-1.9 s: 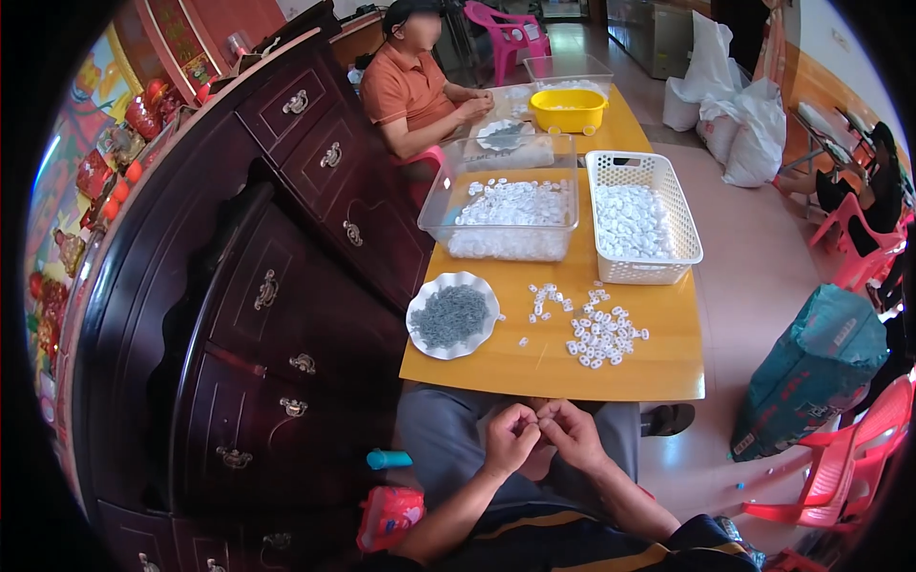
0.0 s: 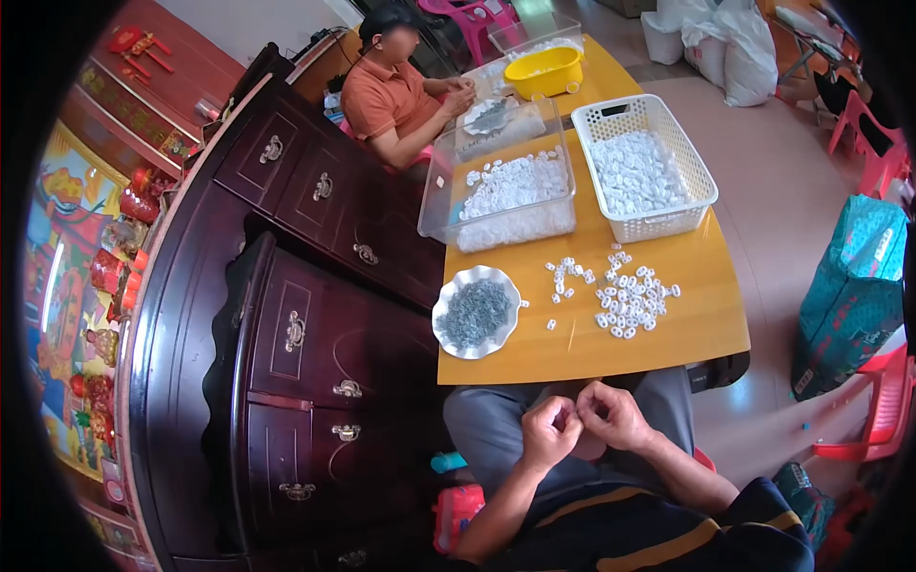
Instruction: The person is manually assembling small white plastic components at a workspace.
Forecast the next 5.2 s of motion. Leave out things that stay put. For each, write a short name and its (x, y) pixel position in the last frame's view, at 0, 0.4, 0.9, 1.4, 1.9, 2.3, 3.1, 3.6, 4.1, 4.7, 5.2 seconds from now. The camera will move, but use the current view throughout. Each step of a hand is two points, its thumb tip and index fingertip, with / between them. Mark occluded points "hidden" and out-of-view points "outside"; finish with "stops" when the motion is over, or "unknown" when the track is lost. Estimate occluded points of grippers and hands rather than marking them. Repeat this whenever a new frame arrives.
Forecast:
right hand: (583, 408)/(585, 405) (581, 411)/(580, 407) (587, 393)/(583, 403) (587, 405)/(589, 403) (592, 396)/(590, 398) (585, 401)/(584, 404) (584, 401)/(585, 407) (586, 415)/(589, 422) (584, 414)/(586, 427) (577, 415)/(575, 423) (582, 418)/(577, 422)

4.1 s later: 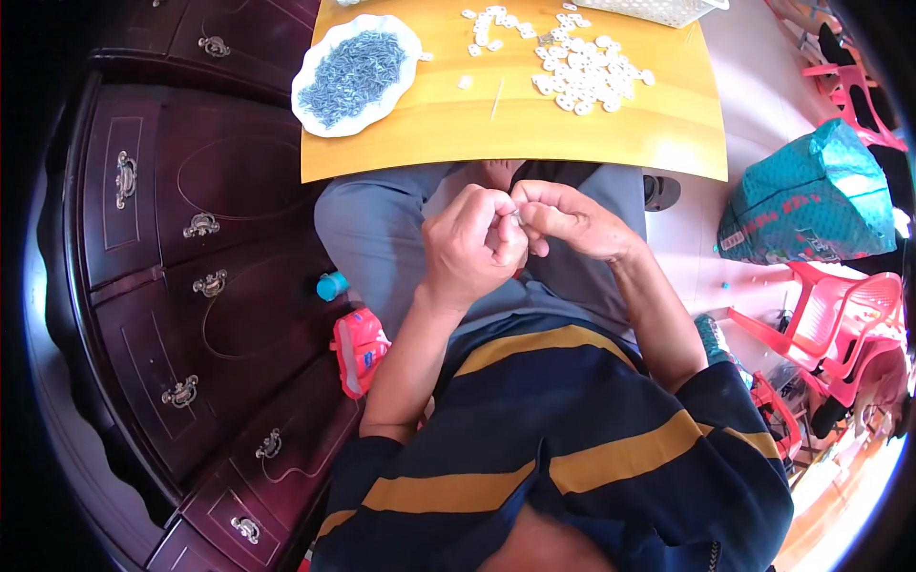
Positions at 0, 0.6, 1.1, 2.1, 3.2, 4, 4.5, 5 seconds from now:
small metal spring clip: (517, 213) (504, 211) (504, 215) (507, 218) hidden (509, 186) (505, 196) (501, 204)
left hand: (504, 212)/(503, 211) (492, 210)/(491, 210) (498, 214)/(498, 213) (496, 217)/(495, 216) (499, 195)/(499, 195) (495, 187)/(497, 189) (499, 184)/(496, 186) (494, 198)/(498, 204)
right hand: (519, 209)/(520, 230) (506, 211)/(502, 222) (512, 216)/(504, 222) (511, 224)/(510, 239) (508, 205)/(502, 211) (515, 196)/(512, 198) (519, 192)/(515, 196) (566, 138)/(569, 135)

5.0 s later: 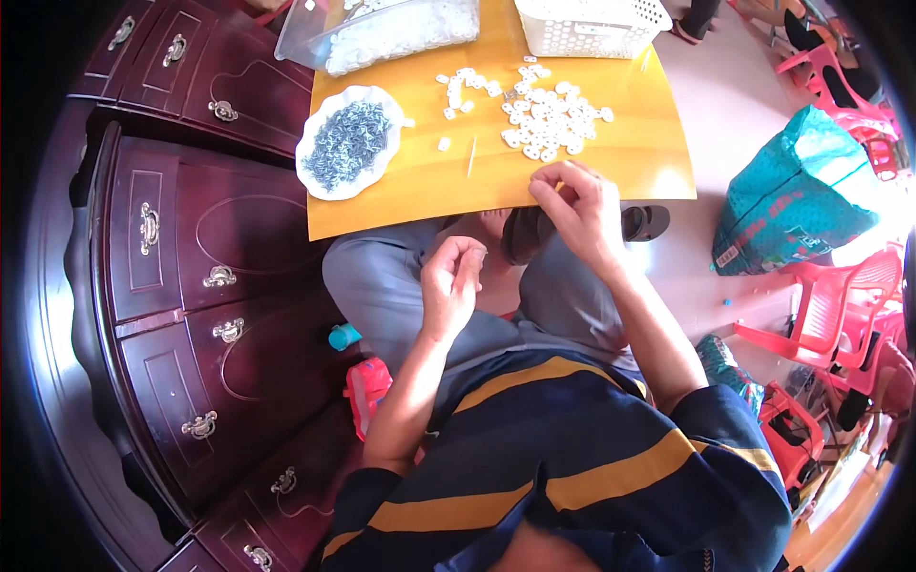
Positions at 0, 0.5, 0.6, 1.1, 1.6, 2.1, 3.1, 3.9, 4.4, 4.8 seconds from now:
left hand: (479, 246)/(483, 252) (479, 250)/(481, 254) (475, 248)/(477, 253) (461, 255)/(467, 258) (476, 254)/(472, 256) (484, 255)/(481, 252) (476, 251)/(478, 250) (475, 254)/(480, 263) (477, 261)/(475, 258) (484, 263)/(482, 261)
right hand: (534, 185)/(537, 182) (492, 108)/(496, 111) (486, 101)/(490, 104) (480, 103)/(482, 104) (488, 241)/(485, 257) (492, 246)/(490, 263) (491, 246)/(488, 252) (489, 250)/(488, 258) (567, 171)/(574, 175) (568, 153)/(578, 155)

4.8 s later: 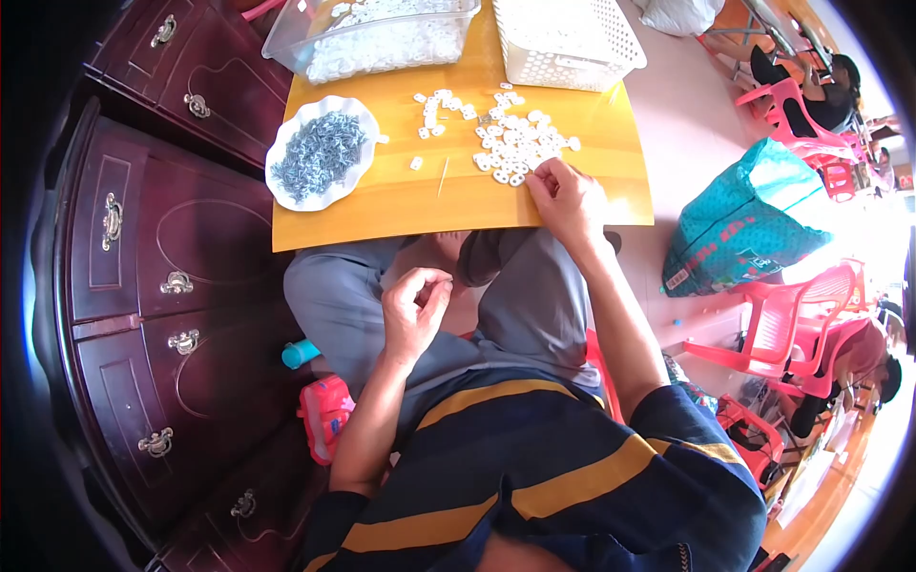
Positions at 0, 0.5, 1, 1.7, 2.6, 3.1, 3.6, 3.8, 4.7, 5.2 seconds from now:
small metal spring clip: (451, 280) (457, 285) (453, 286) hidden (484, 256) (482, 260) (480, 264) (481, 264) (498, 249) (511, 237)
white oval plastic piece: hidden hidden hidden hidden (498, 257) (487, 265) (485, 265) (486, 266) (506, 251) (518, 241)
left hand: (447, 283)/(445, 280) (452, 287)/(451, 285) (450, 288)/(451, 287) (443, 272)/(444, 271) (475, 259)/(475, 257) unknown
right hand: (533, 179)/(543, 181) (566, 168)/(571, 168) (558, 160)/(563, 160) (556, 180)/(564, 174) (501, 259)/(498, 252) (491, 265)/(489, 258) (489, 267)/(487, 261) (489, 268)/(488, 263) (509, 251)/(507, 245) (524, 240)/(518, 234)

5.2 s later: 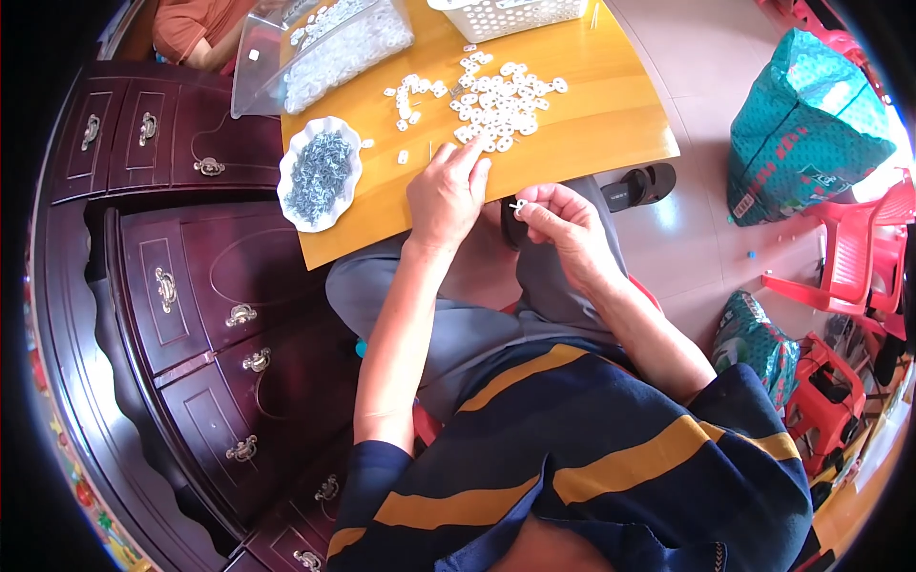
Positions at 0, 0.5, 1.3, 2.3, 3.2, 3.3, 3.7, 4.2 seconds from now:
small metal spring clip: (512, 206) (514, 205) (509, 212) (496, 227) hidden hidden hidden hidden
white oval plastic piece: (521, 209) (521, 207) (516, 212) (505, 226) (498, 229) (497, 232) stops
white oval plastic piece: (487, 144) (491, 173) (499, 221) (486, 231) (491, 231) (492, 231) (497, 235) (494, 239)
left hand: (485, 162)/(483, 138) (481, 166)/(478, 164) (499, 223)/(500, 207) (482, 225)/(483, 215) (493, 230)/(496, 214) (511, 249)/(492, 206) (507, 247)/(501, 219) (499, 244)/(500, 220)
right hand: (526, 206)/(521, 201) (528, 205)/(523, 199) (523, 211)/(517, 205) (509, 229)/(504, 220) (502, 231)/(496, 232) (505, 226)/(497, 229) (514, 224)/(500, 229) (510, 226)/(498, 238)

